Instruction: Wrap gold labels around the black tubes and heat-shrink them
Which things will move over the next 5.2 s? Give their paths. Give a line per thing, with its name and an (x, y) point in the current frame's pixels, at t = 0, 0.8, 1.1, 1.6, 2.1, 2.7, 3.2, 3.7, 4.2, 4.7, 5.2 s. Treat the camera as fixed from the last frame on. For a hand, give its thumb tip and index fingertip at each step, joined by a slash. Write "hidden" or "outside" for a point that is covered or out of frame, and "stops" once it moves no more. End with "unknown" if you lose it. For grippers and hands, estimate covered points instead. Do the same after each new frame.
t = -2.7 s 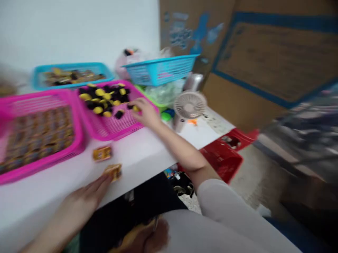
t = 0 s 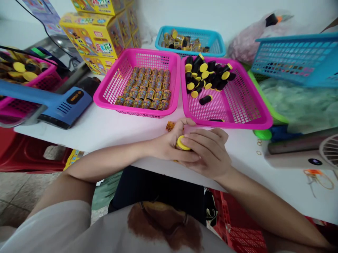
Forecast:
black tube with yellow cap: (183, 143) (184, 131) (129, 74) hidden hidden hidden hidden hidden hidden hidden hidden
black tube with yellow cap: (205, 100) (205, 100) (205, 100) (215, 95) (231, 104) (229, 107) (226, 120) (222, 130) (213, 130) (196, 132) (192, 127)
gold label sleeve: hidden hidden (176, 151) (176, 151) (176, 152) (175, 151) (194, 125) (192, 134) (192, 130) (184, 132) (183, 129)
left hand: (199, 160)/(193, 131) (192, 139)/(187, 125) (143, 86)/(136, 81) (131, 92)/(127, 90) (175, 181)/(177, 160) (161, 157)/(169, 160) (199, 117)/(186, 134) (194, 129)/(181, 141) (194, 132)/(189, 136) (196, 141)/(204, 120) (204, 142)/(194, 97)
right hand: (183, 155)/(180, 141) (183, 138)/(182, 130) (205, 100)/(200, 94) (209, 104)/(214, 93) (224, 112)/(232, 101) (223, 115)/(231, 103) (222, 127)/(225, 112) (220, 138)/(223, 121) (210, 137)/(213, 124) (198, 140)/(200, 126) (185, 144)/(191, 123)

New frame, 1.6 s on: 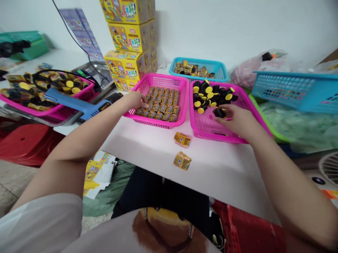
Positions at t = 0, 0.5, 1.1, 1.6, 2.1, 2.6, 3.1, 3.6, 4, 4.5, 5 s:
black tube with yellow cap: (219, 112) (233, 121) (231, 123) (227, 133) (222, 140) (215, 140) (201, 141) (198, 137) (196, 142) (196, 147) (195, 134)
gold label sleeve: (183, 160) (182, 161) (182, 159) (200, 136) (198, 144) (198, 140) (191, 141) (190, 138) (192, 146) (188, 140) (185, 135)
left hand: (147, 105)/(144, 103) (180, 188)/(183, 168) (169, 163)/(176, 167) (204, 128)/(192, 142) (200, 138)/(188, 149) (199, 141)/(195, 145) (201, 149)/(209, 132) (208, 150)/(200, 113) (201, 154)/(203, 134) (208, 163)/(207, 135) (206, 144)/(200, 131)
right hand: (214, 119)/(218, 111) (227, 127)/(234, 118) (226, 130)/(233, 120) (224, 138)/(226, 126) (221, 146)/(223, 133) (213, 146)/(216, 135) (203, 149)/(205, 137) (191, 152)/(197, 133) (192, 151)/(195, 140) (192, 158)/(192, 154) (200, 145)/(207, 130)

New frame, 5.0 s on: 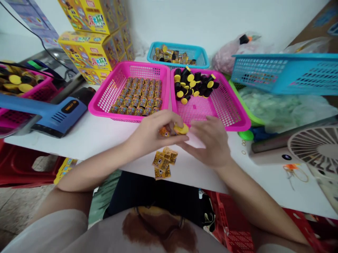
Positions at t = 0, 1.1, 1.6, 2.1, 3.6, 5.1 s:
black tube with yellow cap: hidden hidden (202, 114) (199, 123) (193, 139) (176, 140)
gold label sleeve: hidden (161, 161) (160, 160) (161, 158) (180, 139) (173, 141)
left hand: (187, 139)/(180, 126) (172, 113)/(174, 110) (154, 179)/(162, 172) (147, 161)/(158, 165) (187, 148)/(189, 135) (187, 151)/(182, 126)

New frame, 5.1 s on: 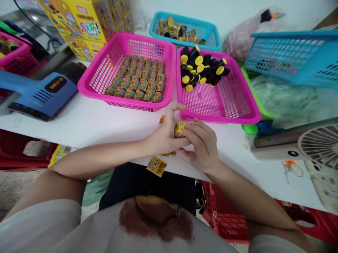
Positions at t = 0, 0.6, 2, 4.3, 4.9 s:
black tube with yellow cap: (180, 130) (179, 143) hidden hidden hidden
gold label sleeve: (177, 131) (175, 144) hidden hidden hidden
left hand: (192, 143)/(188, 115) (189, 164)/(196, 133) unknown
right hand: (177, 144)/(180, 131) (186, 159)/(180, 150) (199, 101)/(205, 90) unknown

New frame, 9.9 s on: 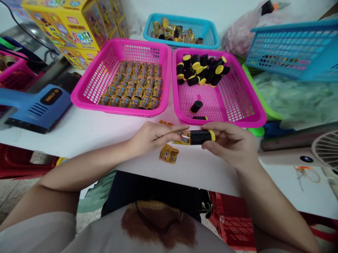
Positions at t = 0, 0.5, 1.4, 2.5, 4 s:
black tube with yellow cap: (201, 137) (183, 139) (182, 141) (176, 150) hidden
black tube with yellow cap: (196, 106) (196, 106) (196, 106) (196, 106) (227, 99)
gold label sleeve: (182, 137) (178, 142) (177, 148) hidden hidden
left hand: (183, 139)/(185, 135) (187, 150)/(185, 105) (198, 154)/(185, 108) (189, 170)/(193, 127) unknown
right hand: (201, 144)/(201, 129) (188, 146)/(190, 141) (176, 155)/(183, 140) (181, 166)/(173, 158) (217, 99)/(223, 89)

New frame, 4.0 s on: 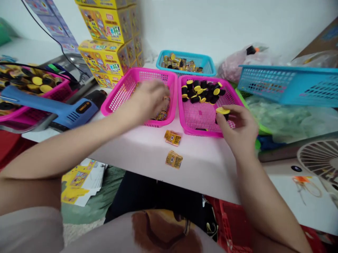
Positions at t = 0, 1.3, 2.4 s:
black tube with yellow cap: (222, 115) (208, 129) (182, 149)
gold label sleeve: (174, 160) (169, 154) (169, 142)
right hand: (215, 115)/(219, 107) (208, 129)/(214, 128) (181, 157)/(188, 145)

